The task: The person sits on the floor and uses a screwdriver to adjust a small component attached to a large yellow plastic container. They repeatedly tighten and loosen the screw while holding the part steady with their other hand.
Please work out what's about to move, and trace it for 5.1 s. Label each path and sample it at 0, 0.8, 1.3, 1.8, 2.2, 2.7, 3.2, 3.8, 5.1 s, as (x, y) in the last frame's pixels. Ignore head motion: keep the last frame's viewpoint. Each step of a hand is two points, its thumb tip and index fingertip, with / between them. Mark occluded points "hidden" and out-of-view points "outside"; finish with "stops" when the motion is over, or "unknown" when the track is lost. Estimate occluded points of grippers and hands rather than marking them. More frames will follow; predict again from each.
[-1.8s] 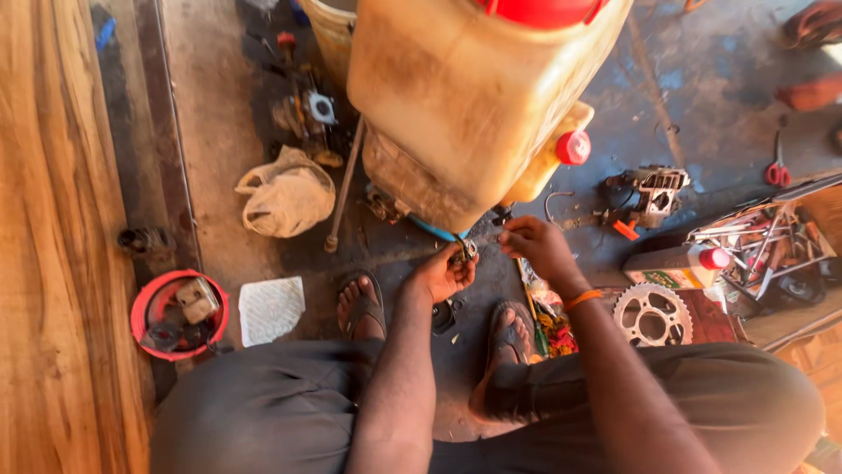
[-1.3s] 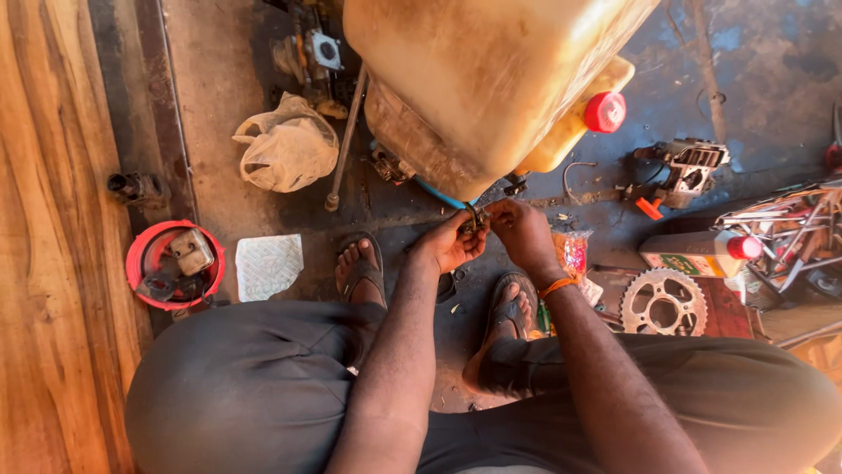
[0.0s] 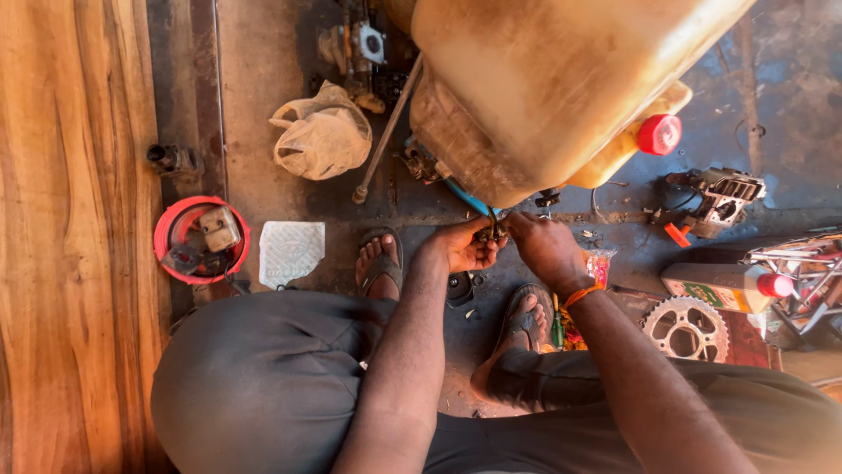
long yellow screwdriver with green handle: (555, 305) (555, 305) (555, 305) (555, 305) (555, 305) (555, 305) (559, 290) (561, 272) (578, 347)
small metal carburetor: (491, 232) (494, 232) (492, 234) (491, 233) (489, 235) (489, 234) (459, 226) (445, 215) (460, 207)
left hand: (499, 208)/(506, 226) (502, 209)/(509, 227) (503, 211)/(509, 228) (497, 209)/(509, 225) (501, 214)/(510, 228) (492, 213)/(501, 222) (453, 200)/(463, 198) (437, 190)/(442, 181) (457, 166)/(465, 168)
right hand: (512, 230)/(511, 225) (514, 231)/(511, 226) (512, 233)/(511, 228) (508, 236)/(516, 232) (502, 234)/(509, 235) (502, 230)/(505, 228) (550, 315)/(555, 314) (532, 299)/(551, 284) (573, 399)/(579, 384)

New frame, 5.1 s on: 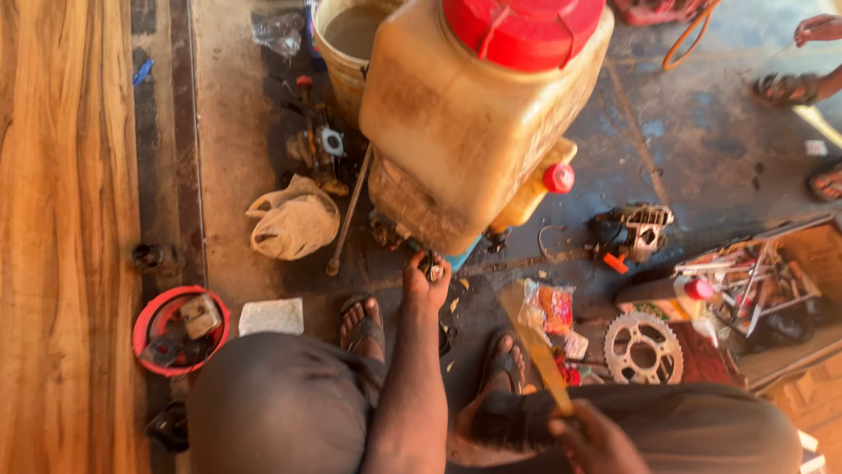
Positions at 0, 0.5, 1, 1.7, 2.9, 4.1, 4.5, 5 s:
long yellow screwdriver with green handle: (545, 365) (493, 348) (497, 345) (508, 354) (505, 353) (505, 346) stops
right hand: (561, 430)/(565, 416) (530, 395)/(531, 368) (531, 395)/(533, 364) (542, 377)/(531, 389) (531, 379)/(526, 387) (518, 377)/(526, 370) (517, 383)/(513, 377) (519, 388)/(521, 369)

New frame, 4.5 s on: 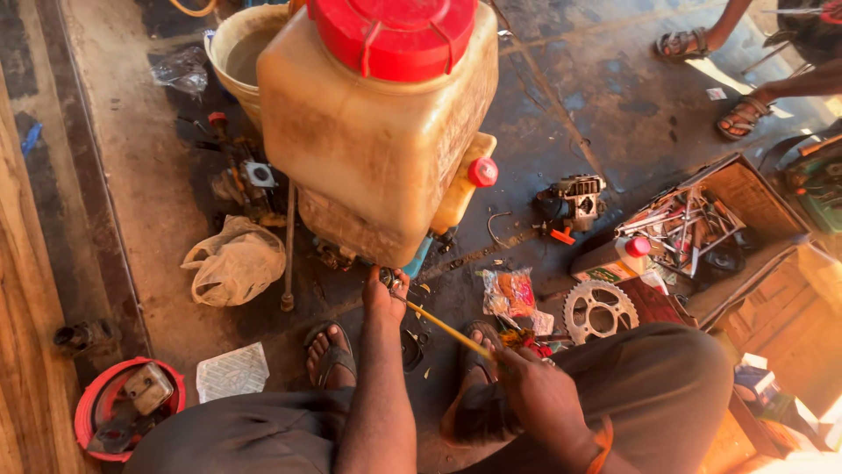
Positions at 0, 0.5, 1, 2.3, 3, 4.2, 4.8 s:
right hand: (490, 374)/(486, 370) (493, 379)/(490, 361) (497, 380)/(491, 353) (495, 365)/(495, 345) (492, 364)/(490, 341) (491, 368)/(495, 364) (507, 344)/(491, 362)

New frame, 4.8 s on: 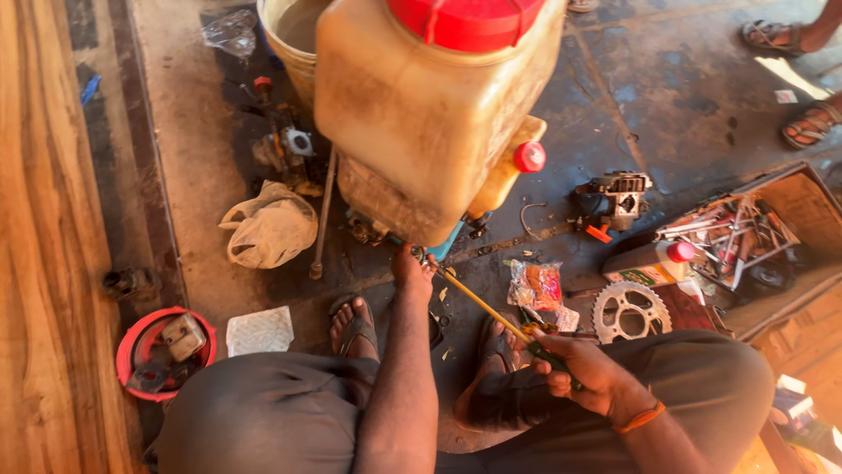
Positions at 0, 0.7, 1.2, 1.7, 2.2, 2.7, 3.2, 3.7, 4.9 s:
right hand: (536, 335)/(518, 351) (530, 335)/(516, 349) (515, 355)/(519, 356) (531, 345)/(528, 341) (531, 334)/(517, 349) (522, 346)/(521, 351) (527, 348)/(525, 352) (521, 357)/(521, 351) unknown

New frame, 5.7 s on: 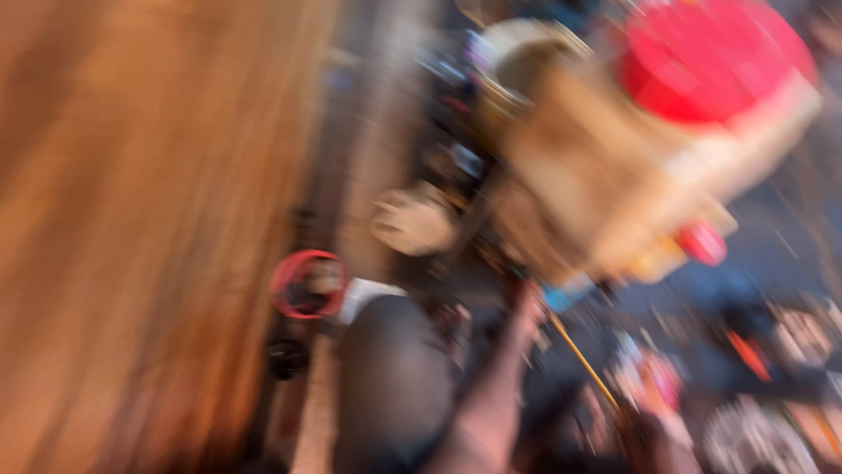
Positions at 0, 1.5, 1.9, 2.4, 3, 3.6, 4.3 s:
long yellow screwdriver with green handle: (596, 381) (590, 392) (587, 399) (649, 404) (620, 400) (586, 406) (581, 404)
left hand: (539, 264)/(538, 267) (536, 289)/(535, 291) (534, 286)/(533, 290) (532, 287)/(535, 291) (536, 293)/(538, 296) (514, 279)/(526, 289) (519, 278)/(530, 289)
right hand: (630, 421)/(631, 426) (607, 431)/(610, 413) (617, 426)/(606, 437) (667, 452)/(652, 451) (619, 434)/(618, 448) (603, 460)/(610, 449) (594, 449)/(604, 441)

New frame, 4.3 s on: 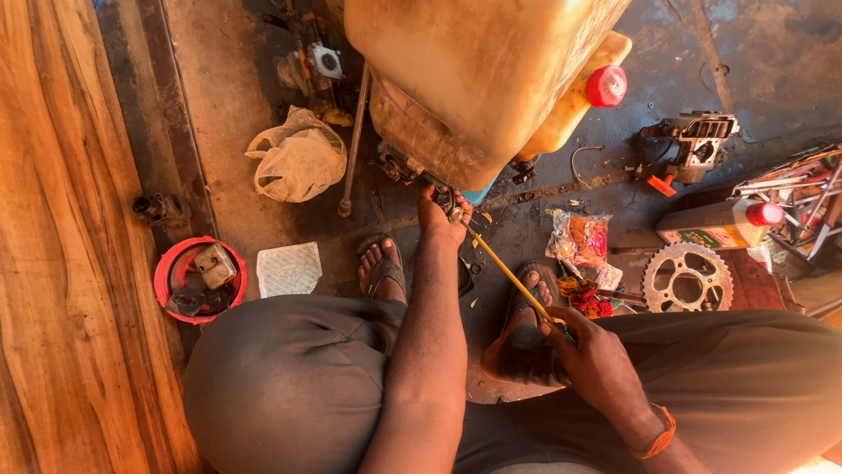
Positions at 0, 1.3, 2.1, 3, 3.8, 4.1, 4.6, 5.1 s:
long yellow screwdriver with green handle: (522, 288) (529, 276) (530, 273) (532, 272) (519, 281) (522, 273) stops
left hand: (429, 178)/(444, 185) (431, 176)/(445, 184) (432, 173)/(447, 181) (426, 157)/(445, 171) (437, 170)/(451, 173) stops
right hand: (545, 327)/(552, 313) (566, 317)/(570, 299) (572, 300)/(558, 306) (554, 311)/(549, 298) (550, 316)/(552, 315) (549, 309)/(544, 311) (565, 301)/(567, 293) (567, 300)/(553, 306)

